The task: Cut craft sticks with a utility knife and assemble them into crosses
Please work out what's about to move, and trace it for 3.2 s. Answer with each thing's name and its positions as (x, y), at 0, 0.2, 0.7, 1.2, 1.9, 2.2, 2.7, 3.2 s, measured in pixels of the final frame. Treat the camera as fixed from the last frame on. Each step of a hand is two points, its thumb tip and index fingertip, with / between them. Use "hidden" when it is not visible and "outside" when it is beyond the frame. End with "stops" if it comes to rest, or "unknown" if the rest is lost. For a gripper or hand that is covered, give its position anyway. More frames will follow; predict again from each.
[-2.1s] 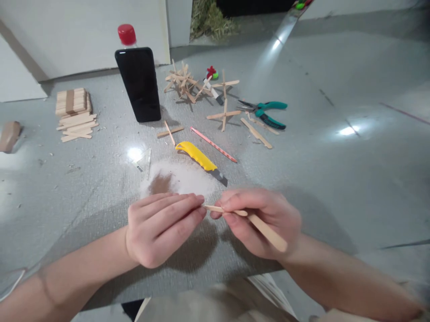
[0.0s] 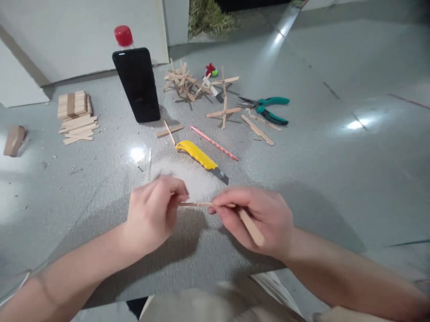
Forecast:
plain wooden craft stick: (250, 225) (251, 219) (251, 207) (233, 203) (223, 200) (224, 196) (224, 200) (222, 202)
left hand: (177, 191)/(183, 199) (180, 187)/(181, 190) (194, 200)/(196, 196) (192, 197)/(194, 196) (197, 217)/(199, 200) (195, 209)/(197, 202) (191, 207)/(195, 205) (183, 210)/(198, 205)
right hand: (218, 206)/(214, 209) (219, 202)/(216, 206) (219, 198)/(217, 199) (211, 196)/(210, 202) (209, 200)/(205, 203) (207, 196)/(206, 200) (209, 199)/(205, 203) (209, 202)/(205, 204)

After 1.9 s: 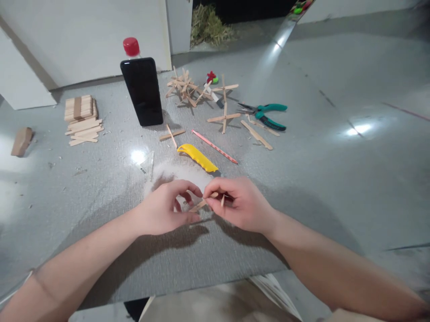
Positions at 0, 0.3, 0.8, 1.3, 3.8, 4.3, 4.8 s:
notched wooden craft stick: (203, 203) (204, 199) (203, 201) (202, 202) (184, 174) (169, 166) (204, 174)
plain wooden craft stick: (223, 200) (224, 197) (224, 200) (223, 203) hidden hidden (254, 150)
left hand: (198, 217)/(200, 201) (197, 210)/(199, 203) (193, 207)/(197, 206) (184, 210)/(199, 206) (180, 186)/(183, 180) (170, 174)/(170, 164) (209, 176)/(206, 174)

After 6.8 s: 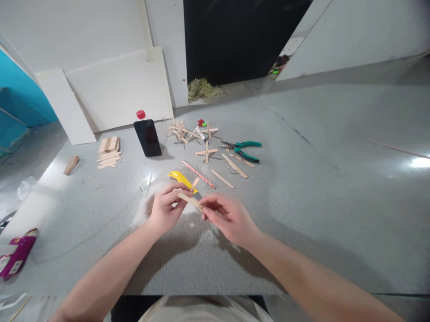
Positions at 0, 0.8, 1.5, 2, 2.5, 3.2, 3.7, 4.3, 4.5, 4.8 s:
notched wooden craft stick: (191, 200) (190, 209) (193, 204) (195, 205) (196, 204) (200, 210) (201, 222) (202, 220) (208, 225) (212, 229)
wooden craft stick cross: (191, 191) (191, 195) (198, 202) (199, 204) (200, 202) (202, 210) (205, 218) (204, 218) (208, 222) (210, 226)
left hand: (188, 198)/(193, 199) (194, 207)/(192, 203) (195, 209)/(195, 200) (197, 206)/(196, 203) (199, 204)/(197, 202) (197, 211)/(200, 208) (199, 226)/(201, 211) (202, 226)/(204, 210) (207, 235)/(209, 211) (200, 229)/(214, 223)
right hand: (203, 209)/(198, 208) (205, 208)/(199, 210) (205, 208)/(202, 208) (208, 210)/(201, 211) (208, 207)/(204, 210) (211, 213)/(204, 217) (213, 222)/(202, 221) (208, 219)/(203, 220) (212, 220)/(207, 224) (210, 227)/(210, 228)

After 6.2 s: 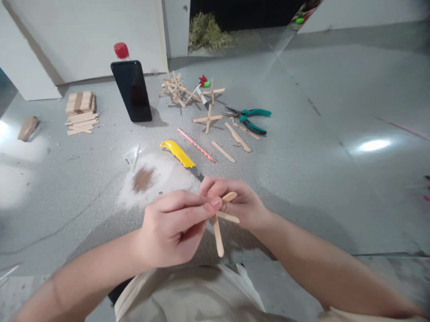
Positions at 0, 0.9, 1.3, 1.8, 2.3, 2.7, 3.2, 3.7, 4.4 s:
notched wooden craft stick: (216, 213) (214, 209) (217, 208) (215, 208) (220, 212) (206, 196) (206, 190) stops
wooden craft stick cross: (216, 212) (214, 209) (217, 207) (216, 207) (220, 212) (206, 196) (207, 190) stops
left hand: (202, 214)/(225, 208) (209, 215)/(219, 197) (210, 215)/(224, 193) (209, 216)/(237, 190) (221, 231)/(234, 203) (196, 193)/(206, 189) (194, 190)/(201, 187) stops
right hand: (213, 207)/(212, 212) (213, 209)/(212, 212) (223, 205)/(215, 208) (222, 204)/(213, 204) (217, 212)/(213, 209) (228, 179)/(214, 176) (212, 196)/(213, 197) (214, 192)/(208, 188) (213, 209)/(208, 186)

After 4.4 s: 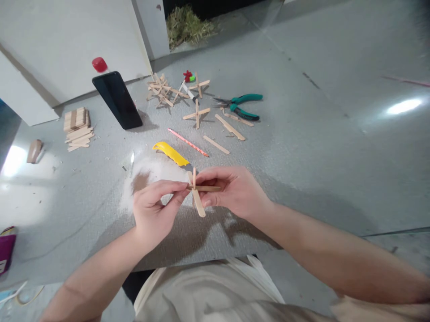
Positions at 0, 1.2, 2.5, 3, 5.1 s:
wooden craft stick cross: (195, 189) (196, 193) (194, 192) (191, 192) (175, 108)
left hand: (185, 191)/(187, 189) (187, 195)/(192, 197) stops
right hand: (199, 208)/(193, 185) (201, 213)/(195, 187) (196, 197)/(194, 193) (195, 196)/(189, 196) (174, 107)/(175, 99)

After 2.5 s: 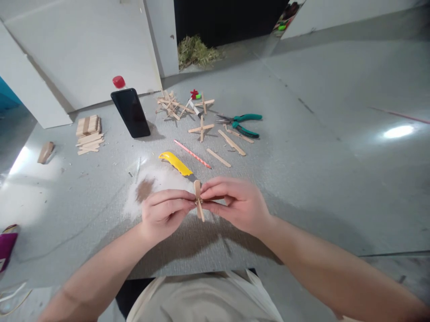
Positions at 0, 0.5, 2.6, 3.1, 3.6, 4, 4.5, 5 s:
wooden craft stick cross: (199, 200) (196, 200) (181, 121) stops
yellow utility knife: (179, 165) (179, 165) (179, 165) (179, 165) (179, 165) (186, 156) (185, 158) (180, 170)
right hand: (201, 205)/(199, 201) (200, 204)/(195, 204) (182, 120)/(183, 112) (184, 119)/(186, 112) (179, 154)/(181, 145) (186, 163)/(187, 154) (186, 165)/(186, 155) (180, 178)/(179, 168)

